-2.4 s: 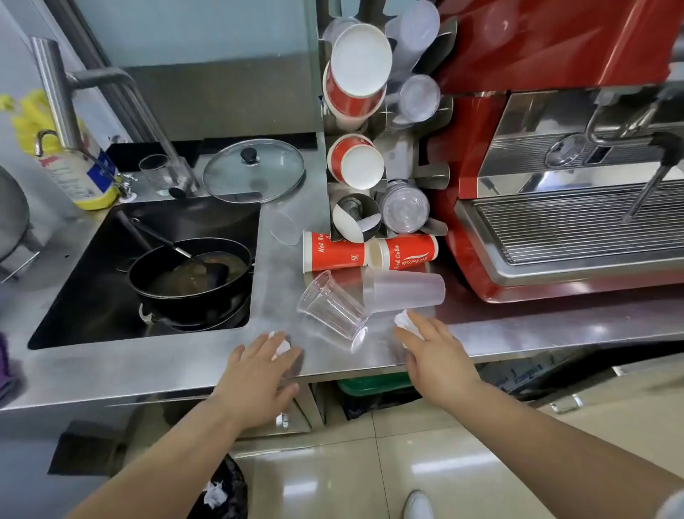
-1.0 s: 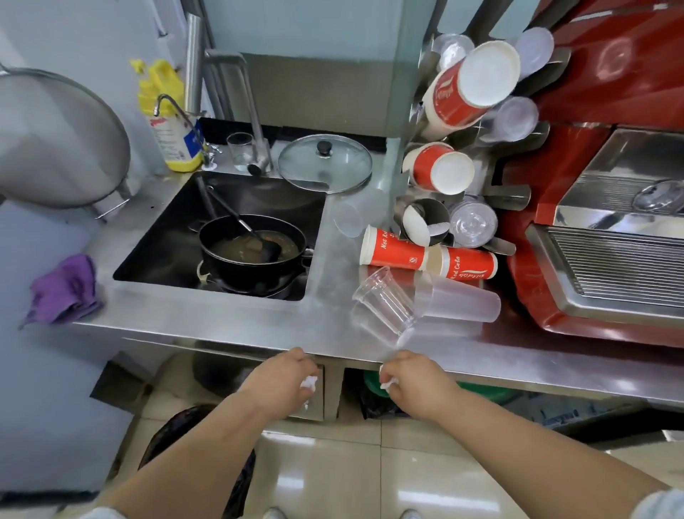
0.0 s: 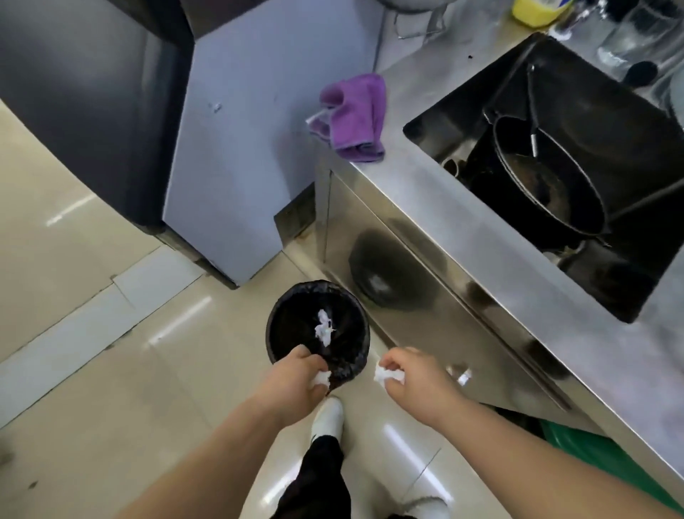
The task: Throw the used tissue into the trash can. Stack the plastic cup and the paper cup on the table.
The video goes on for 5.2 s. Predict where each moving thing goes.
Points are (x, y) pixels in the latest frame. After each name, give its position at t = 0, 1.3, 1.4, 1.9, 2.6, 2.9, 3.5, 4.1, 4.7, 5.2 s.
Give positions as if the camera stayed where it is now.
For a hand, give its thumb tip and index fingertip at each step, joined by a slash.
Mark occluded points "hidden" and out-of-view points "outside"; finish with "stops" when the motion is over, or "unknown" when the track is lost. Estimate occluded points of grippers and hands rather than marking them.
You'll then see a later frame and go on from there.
crumpled white tissue: (322, 378) (315, 339) (314, 339) (315, 338) hidden hidden hidden hidden hidden hidden
crumpled white tissue: (388, 373) (329, 330) (329, 331) hidden hidden hidden hidden hidden hidden hidden
left hand: (327, 380)/(328, 362) (314, 339)/(315, 331) (314, 339)/(314, 331) (318, 340)/(314, 329) (317, 366)/(311, 369) (338, 422)/(339, 414) (534, 381)/(527, 366) outside outside outside
right hand: (388, 378)/(379, 363) (327, 330)/(325, 325) (328, 332)/(325, 327) (330, 335)/(327, 328) (344, 365)/(348, 364) (378, 384)/(393, 393) (629, 455)/(605, 422) outside outside outside

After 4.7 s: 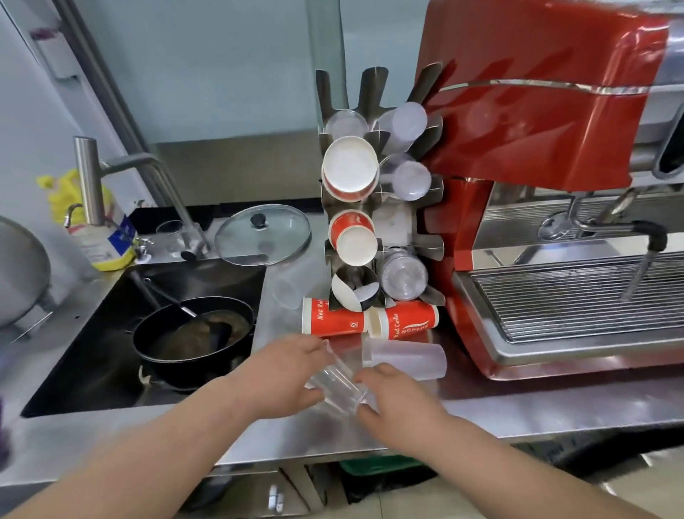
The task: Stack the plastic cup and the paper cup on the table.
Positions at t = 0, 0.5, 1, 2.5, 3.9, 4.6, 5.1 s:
clear ribbed plastic cup: (337, 385) (326, 398) (316, 397) (235, 418) hidden (229, 414) (229, 414)
tall frosted plastic cup: (405, 360) (405, 360) (405, 360) (405, 360) (408, 366) (406, 380) (400, 397)
left hand: (329, 385)/(343, 349) (305, 399)/(335, 352) (289, 404)/(311, 363) (205, 413)/(239, 375) (392, 391)/(407, 342) (407, 420)/(401, 362) (395, 426)/(396, 371)
right hand: (360, 398)/(352, 374) (338, 420)/(340, 379) (312, 411)/(321, 378) (210, 411)/(217, 373) (428, 369)/(436, 356) (413, 383)/(405, 347) (409, 412)/(393, 376)

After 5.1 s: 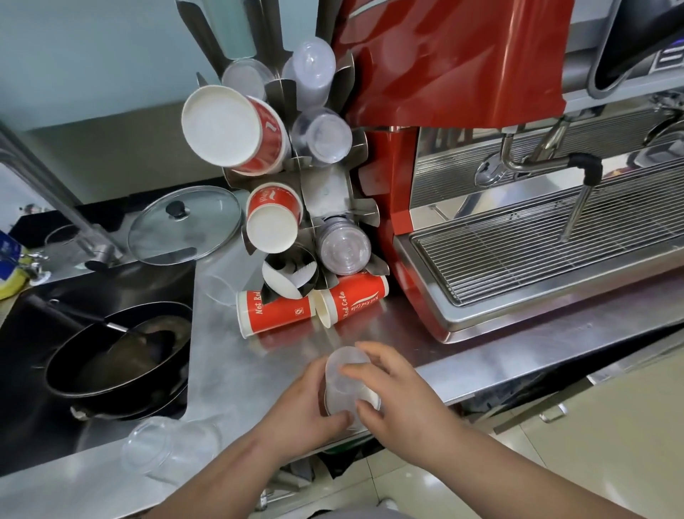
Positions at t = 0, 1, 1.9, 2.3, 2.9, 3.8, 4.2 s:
tall frosted plastic cup: (351, 387) (328, 385) stops
red and white paper cup: (275, 310) (272, 312) (250, 351) (219, 356) (192, 377) (183, 380) (182, 369)
left hand: (351, 415)/(347, 356) (245, 323)/(255, 301) (218, 372)/(237, 337) (201, 387)/(223, 331) (185, 411)/(207, 348) (177, 401)/(199, 348) (159, 339)/(184, 317)
right hand: (362, 402)/(338, 368) (273, 336)/(287, 339) (263, 365)/(259, 326) (208, 362)/(204, 309) (176, 379)/(169, 332) (172, 382)/(163, 341) (210, 356)/(222, 343)

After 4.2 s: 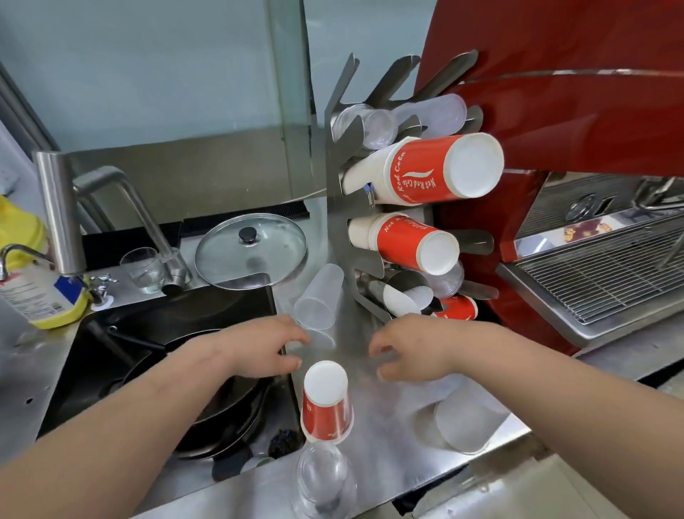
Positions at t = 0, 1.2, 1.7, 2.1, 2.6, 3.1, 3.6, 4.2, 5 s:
red and white paper cup: (456, 310) (450, 319) (445, 334) (453, 349) (464, 343) (473, 345) (475, 348) (489, 341) (489, 341)
left hand: (301, 360)/(312, 339) (442, 361)/(454, 324) (445, 361)/(453, 325) (442, 363)/(451, 325) (457, 361)/(446, 318) (472, 353)/(468, 319) (461, 351)/(457, 331) (454, 352)/(448, 343) (304, 281)/(299, 276)
right hand: (378, 373)/(374, 362) (457, 333)/(445, 300) (460, 347)/(446, 315) (471, 371)/(452, 323) (483, 350)/(469, 303) (483, 344)/(462, 302) (487, 346)/(473, 326) (495, 329)/(473, 309) (327, 296)/(329, 278)

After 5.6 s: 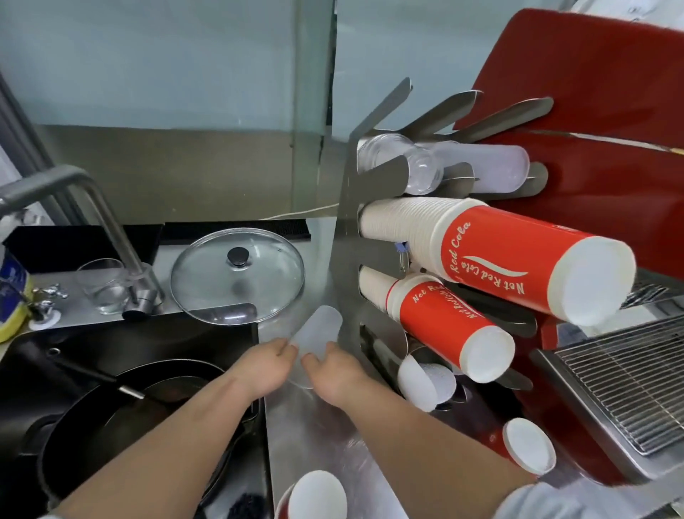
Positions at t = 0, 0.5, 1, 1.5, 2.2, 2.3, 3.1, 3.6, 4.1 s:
tall frosted plastic cup: (314, 340) (307, 347) (308, 342) (444, 420) (587, 507) (578, 517) outside outside outside
left hand: (291, 343)/(293, 358) (286, 394)/(307, 373) (287, 397)/(296, 343) outside/(440, 397) outside/(585, 480) outside/(570, 483) outside/(517, 513) outside/(461, 491) outside/(458, 494)
right hand: (308, 352)/(326, 355) (295, 384)/(312, 363) (305, 407)/(318, 340) outside/(474, 422) outside/(615, 497) outside/(604, 499) outside/(501, 512) outside/(476, 509) outside/(479, 518)

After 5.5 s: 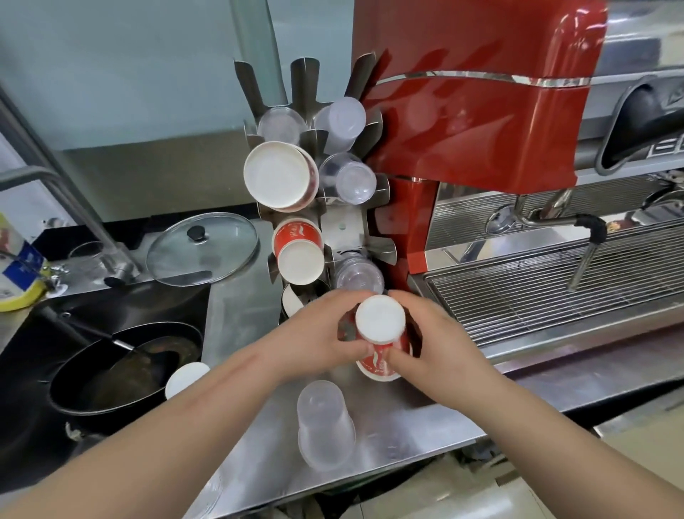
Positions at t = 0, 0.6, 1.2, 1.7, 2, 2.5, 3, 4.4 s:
red and white paper cup: (189, 382) (189, 382) (189, 382) (189, 382) (189, 382) (189, 382) (195, 414) (174, 273)
red and white paper cup: (382, 337) (277, 351) (116, 366) (148, 378) (167, 390) (197, 400) (207, 397) (201, 280)
left hand: (374, 349)/(388, 309) (271, 362)/(283, 279) (121, 386)/(137, 306) (140, 396)/(165, 333) (166, 405)/(180, 348) (191, 417)/(210, 365) (185, 426)/(213, 385) (182, 308)/(195, 245)
right hand: (381, 351)/(382, 292) (288, 364)/(281, 275) (133, 387)/(92, 322) (152, 394)/(151, 340) (174, 405)/(173, 357) (199, 413)/(200, 371) (190, 409)/(209, 344) (172, 332)/(128, 232)

